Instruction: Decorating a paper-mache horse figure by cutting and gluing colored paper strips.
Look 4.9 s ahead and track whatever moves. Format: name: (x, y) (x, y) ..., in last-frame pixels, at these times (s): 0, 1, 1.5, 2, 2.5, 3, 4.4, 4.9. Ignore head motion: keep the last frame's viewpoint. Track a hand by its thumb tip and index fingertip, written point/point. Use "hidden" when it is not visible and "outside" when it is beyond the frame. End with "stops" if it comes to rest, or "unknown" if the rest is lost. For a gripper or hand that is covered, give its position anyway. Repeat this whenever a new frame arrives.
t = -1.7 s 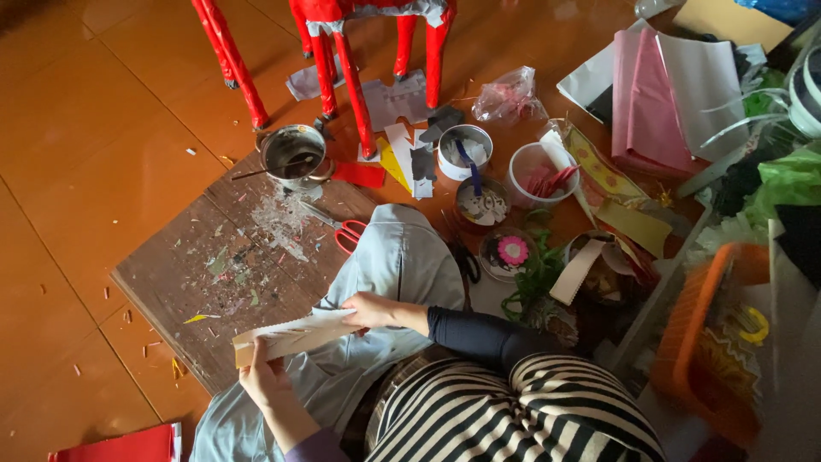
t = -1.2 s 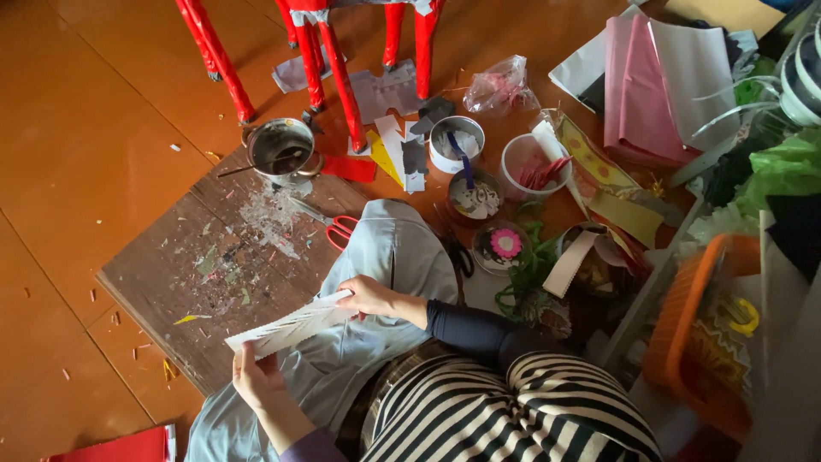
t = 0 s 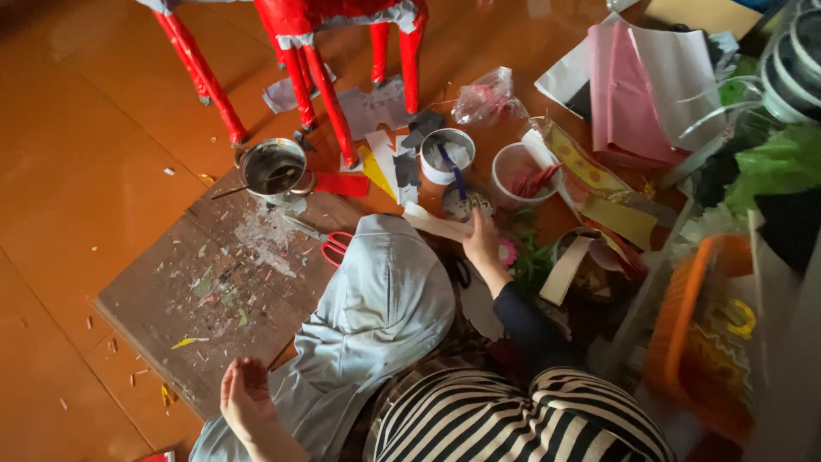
long folded white paper strip: (439, 226) hidden hidden hidden hidden hidden (522, 249) (522, 249)
red paper-mache horse: (344, 18) (344, 18) (202, 171) (112, 268) (116, 215) (148, 204) (109, 225) (109, 225)
thin glue brush: (244, 189) (244, 189) (244, 189) (244, 189) hidden hidden (312, 171) (302, 150)
left hand: (232, 367)/(235, 360) (313, 393)/(316, 398) (315, 379)/(315, 378) (311, 357)/(311, 356) (295, 348)/(296, 345) (295, 351)/(298, 349) (282, 376)/(288, 371) (278, 365)/(275, 362)

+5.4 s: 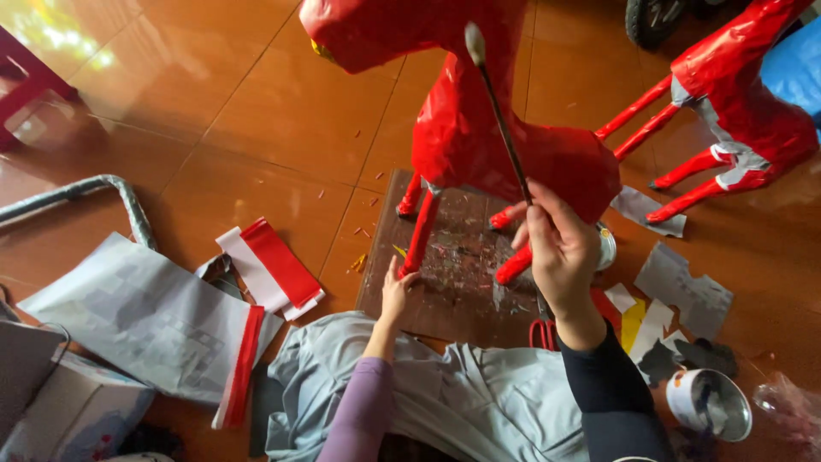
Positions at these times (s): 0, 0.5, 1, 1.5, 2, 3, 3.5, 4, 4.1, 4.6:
red paper-mache horse: (507, 157) (504, 160) (500, 157) (514, 163) (491, 145) (506, 160) (504, 156) (502, 153) (507, 153) (512, 154)
thin glue brush: (502, 124) (444, 84) (446, 101) (624, 222) (593, 237) (506, 231) (544, 220) (611, 228) (619, 223) (447, 199)
left hand: (422, 287)/(419, 271) (412, 291)/(415, 270) (409, 292)/(413, 269) (405, 284)/(409, 272) (397, 280)/(396, 266) (415, 276)/(399, 250) (413, 274)/(405, 258) stops
right hand: (534, 211)/(528, 183) (496, 186)/(495, 155) (491, 190)/(489, 167) (607, 248)/(619, 237) (592, 254)/(592, 255) (510, 283)/(504, 274) (538, 269)/(533, 258) (588, 267)/(590, 263) (590, 265)/(595, 260) (442, 244)/(447, 236)

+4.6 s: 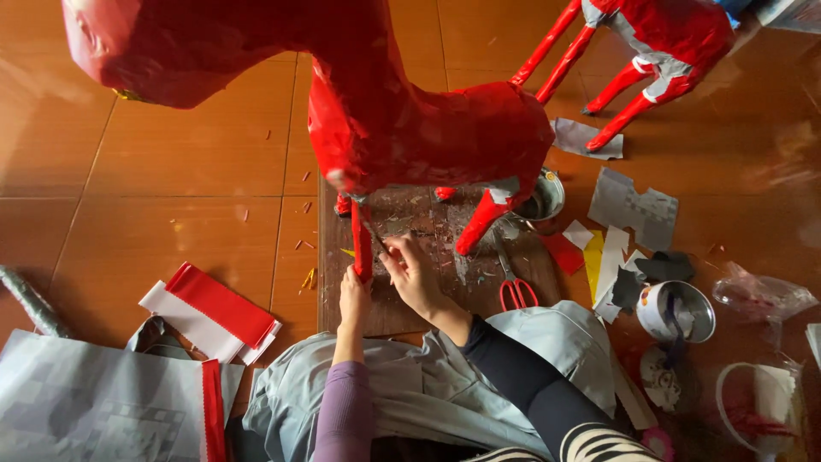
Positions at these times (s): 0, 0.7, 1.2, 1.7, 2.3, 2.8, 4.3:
red paper-mache horse: (426, 136) (417, 139) (413, 135) (413, 130) (415, 134) (415, 132) (365, 117)
thin glue brush: (366, 221) (447, 214) (537, 182) (451, 196) (479, 195) (532, 180) (480, 193)
left hand: (372, 278)/(356, 265) (370, 276)/(352, 263) (369, 274)/(355, 265) (369, 272)/(353, 260) (367, 274)/(352, 260) (370, 271)/(354, 257) (458, 395)/(466, 380)
right hand: (383, 254)/(386, 244) (475, 247)/(473, 240) (543, 216)/(539, 208) (450, 238)/(456, 234) (469, 233)/(462, 230) (537, 215)/(530, 212) (592, 398)/(589, 391)

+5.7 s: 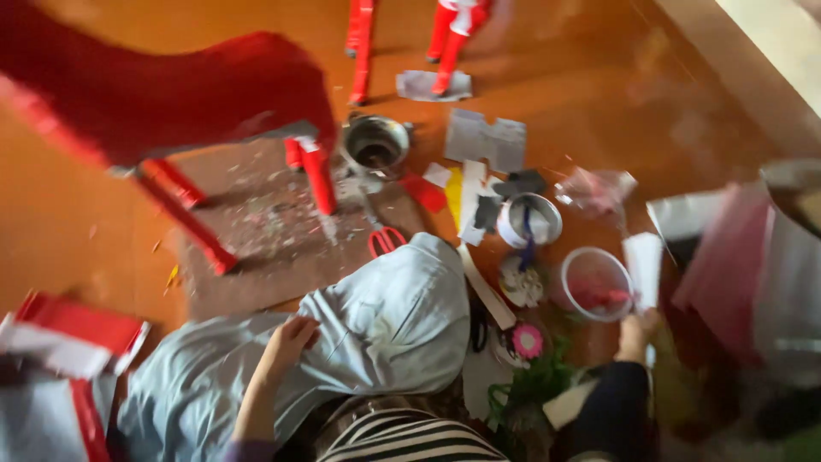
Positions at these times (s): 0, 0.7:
tapered white paper piece: (643, 272) (418, 227)
right hand: (638, 305)/(642, 300) (449, 324)/(446, 301)

